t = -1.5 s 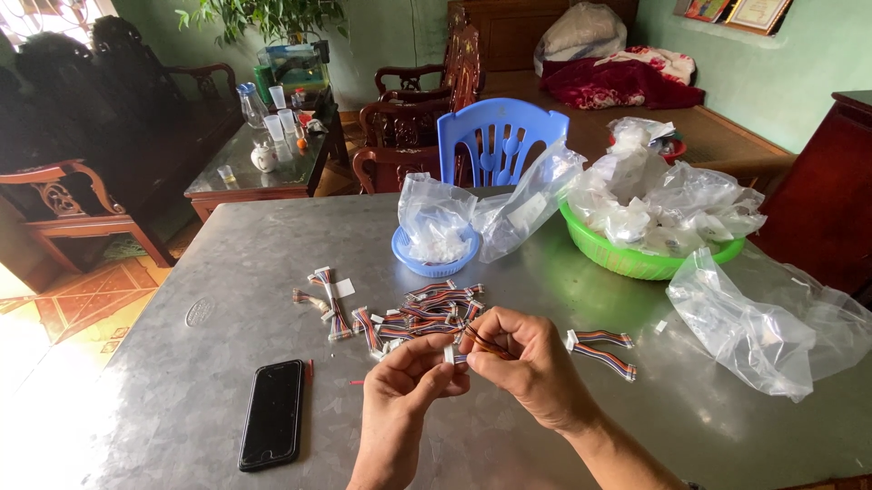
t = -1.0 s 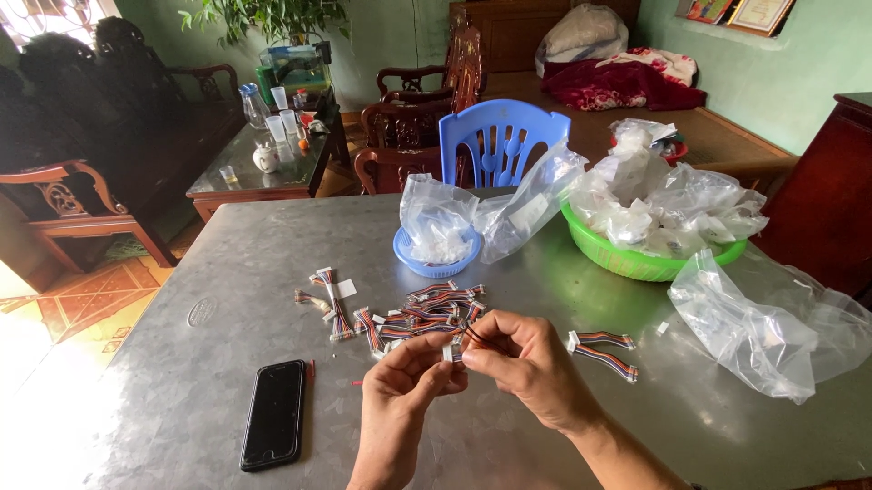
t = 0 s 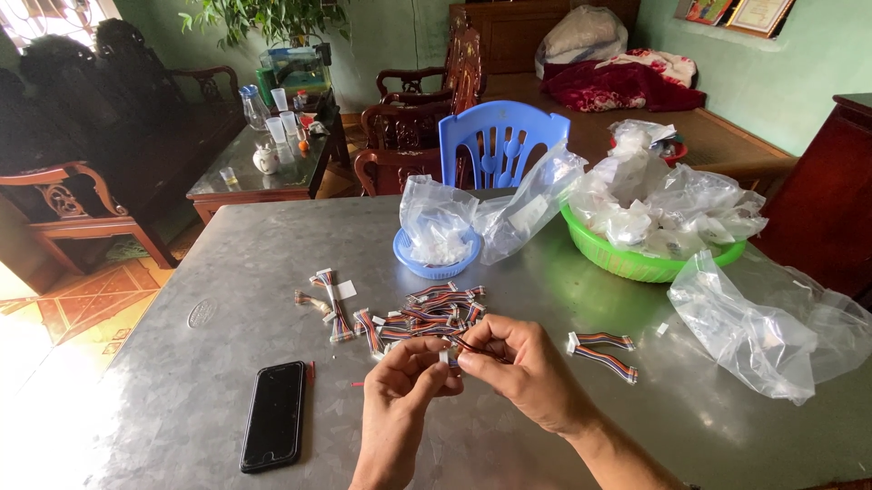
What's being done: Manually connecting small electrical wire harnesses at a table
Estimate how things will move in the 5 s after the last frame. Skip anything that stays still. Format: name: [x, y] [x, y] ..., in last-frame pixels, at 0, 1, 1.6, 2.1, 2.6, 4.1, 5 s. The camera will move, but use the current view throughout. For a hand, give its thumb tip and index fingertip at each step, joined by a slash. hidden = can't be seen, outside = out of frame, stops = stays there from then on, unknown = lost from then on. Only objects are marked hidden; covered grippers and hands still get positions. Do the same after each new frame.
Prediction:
right hand: [460, 358]/[468, 367] [471, 359]/[485, 366] [465, 357]/[472, 364] [461, 359]/[465, 365] [456, 359]/[462, 367] [469, 362]/[486, 369] [463, 361]/[473, 368]

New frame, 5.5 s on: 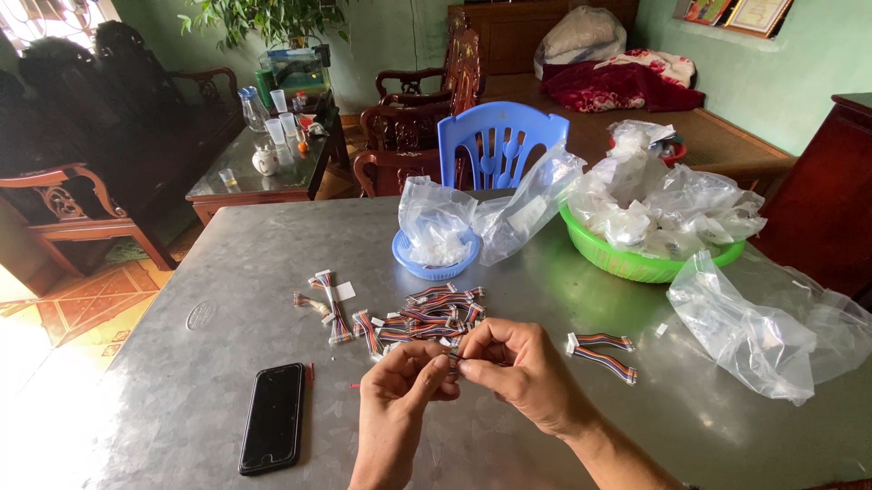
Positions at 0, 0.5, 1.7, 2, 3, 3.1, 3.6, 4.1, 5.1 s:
right hand: [461, 367]/[471, 371] [473, 355]/[482, 366] [468, 357]/[483, 366] [462, 356]/[472, 365] [458, 364]/[468, 369] [456, 365]/[466, 368] [472, 357]/[479, 363] [468, 358]/[481, 367] [464, 353]/[470, 353]

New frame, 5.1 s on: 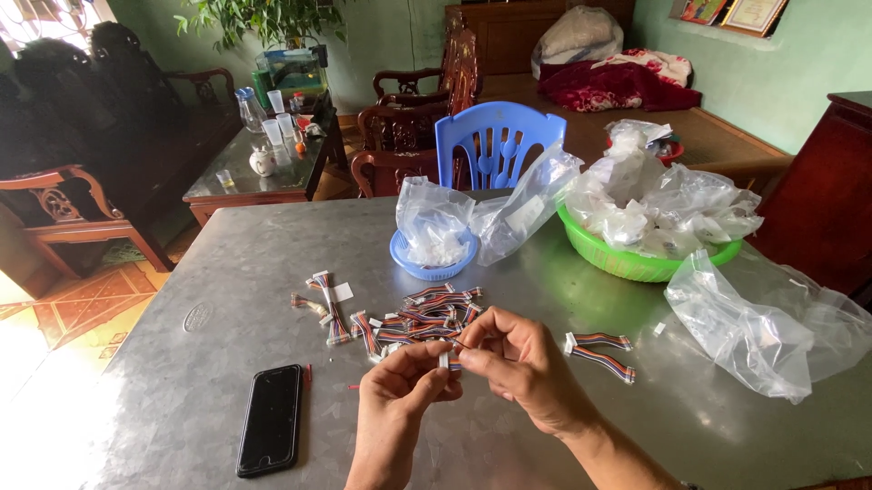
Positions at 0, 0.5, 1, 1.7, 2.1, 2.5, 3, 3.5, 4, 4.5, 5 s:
left hand: [445, 371]/[452, 350] [442, 359]/[450, 361] [446, 360]/[455, 363] [444, 367]/[455, 348] [446, 365]/[455, 348] [445, 365]/[454, 348] [444, 365]/[452, 348] [442, 365]/[451, 349] [445, 365]/[453, 349] [437, 363]/[448, 352] [439, 368]/[436, 336]
right hand: [462, 354]/[468, 354] [458, 362]/[468, 369] [463, 357]/[471, 366] [468, 360]/[478, 369] [463, 358]/[474, 369] [465, 357]/[474, 364] [462, 355]/[468, 362] [457, 358]/[464, 366] [462, 355]/[471, 371] [454, 359]/[465, 373] [463, 361]/[465, 366]

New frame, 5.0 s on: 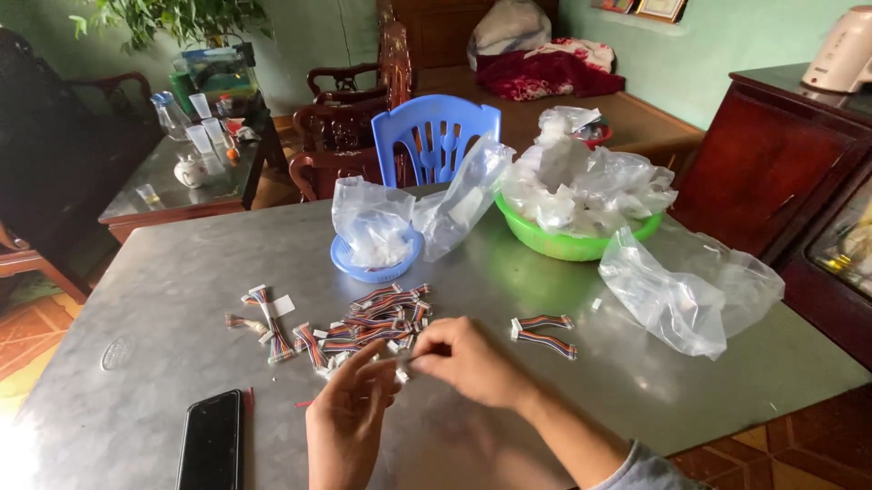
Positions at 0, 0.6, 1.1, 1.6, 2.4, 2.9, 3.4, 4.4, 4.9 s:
multicolored wire harness with white connector: [413, 363] [506, 331] [537, 353] stops
multicolored wire harness: hidden hidden [393, 321] [395, 348] [413, 346] [415, 355] [415, 356] [438, 370] [411, 347]
left hand: [388, 374]/[383, 342] [358, 389]/[370, 362] [367, 387]/[370, 366] [402, 375]/[407, 378] [408, 377]/[415, 385] [417, 384]/[420, 396] [414, 384]/[425, 388] [443, 401]/[452, 402] [403, 374]/[414, 379]
right hand: [414, 364]/[416, 369] [480, 324]/[482, 322] [414, 325]/[402, 329] [410, 364]/[406, 356] [396, 366]/[396, 366] [401, 367]/[417, 373] [404, 364]/[414, 368] [418, 344]/[433, 352] [404, 363]/[416, 370]

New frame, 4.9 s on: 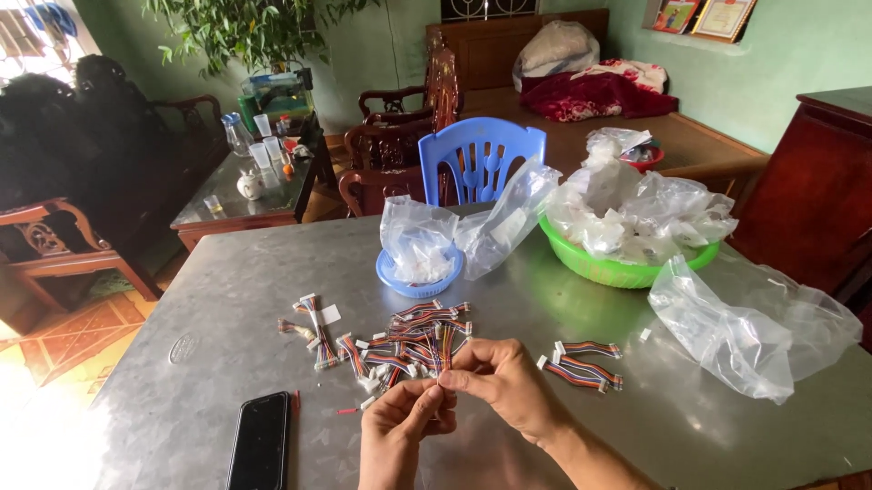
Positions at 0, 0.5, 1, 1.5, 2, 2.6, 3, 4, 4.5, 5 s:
multicolored wire harness: [444, 362] [437, 362] [475, 358] [466, 360] [467, 358] [463, 368] [465, 368] [459, 373] [451, 371] [455, 363]
left hand: [436, 389]/[446, 395] [427, 384]/[437, 393] [430, 419]/[443, 381] [424, 413]/[418, 409] [410, 380]/[422, 364] [417, 380]/[423, 354] [420, 383]/[426, 356] [433, 387]/[433, 366] [422, 377]/[427, 385] [430, 389]/[431, 365]
right hand: [438, 378]/[449, 386] [442, 372]/[457, 382] [457, 352]/[459, 348] [445, 370]/[452, 371] [447, 372]/[451, 379] [447, 378]/[442, 380] [445, 377]/[446, 384] [440, 383]/[441, 391] [437, 383]/[434, 391] [447, 374]/[445, 378]

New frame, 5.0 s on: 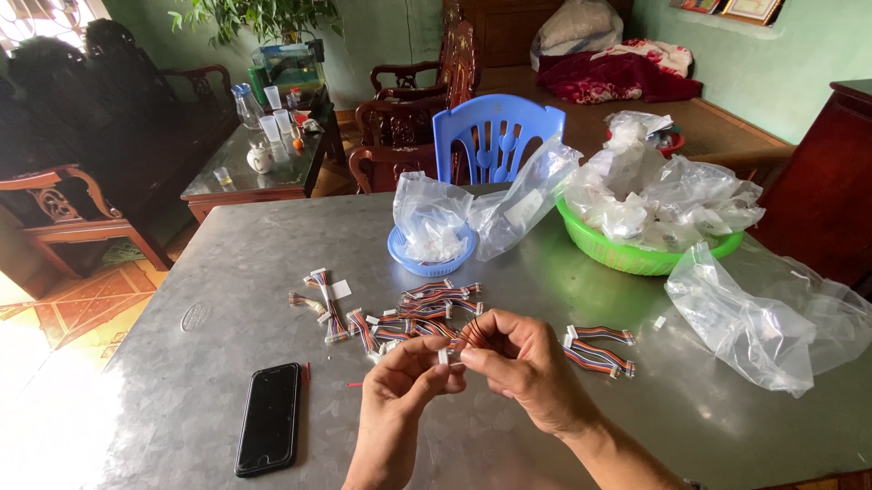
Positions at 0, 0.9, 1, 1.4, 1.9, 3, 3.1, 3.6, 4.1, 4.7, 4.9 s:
left hand: [447, 366]/[447, 343] [447, 365]/[448, 335] [447, 365]/[447, 336] [448, 367]/[448, 341] [445, 356]/[449, 357] [451, 367]/[453, 338] [449, 366]/[451, 338] [449, 367]/[450, 344] [446, 358]/[450, 360] [454, 368]/[453, 338] [455, 369]/[453, 338]
right hand: [465, 351]/[462, 355] [462, 355]/[462, 360] [462, 354]/[462, 361] [455, 358]/[464, 365] [456, 362]/[462, 362] [468, 354]/[469, 359] [467, 353]/[468, 360] [464, 357]/[468, 356] [461, 358]/[470, 362] [473, 360]/[488, 365] [470, 361]/[484, 367]

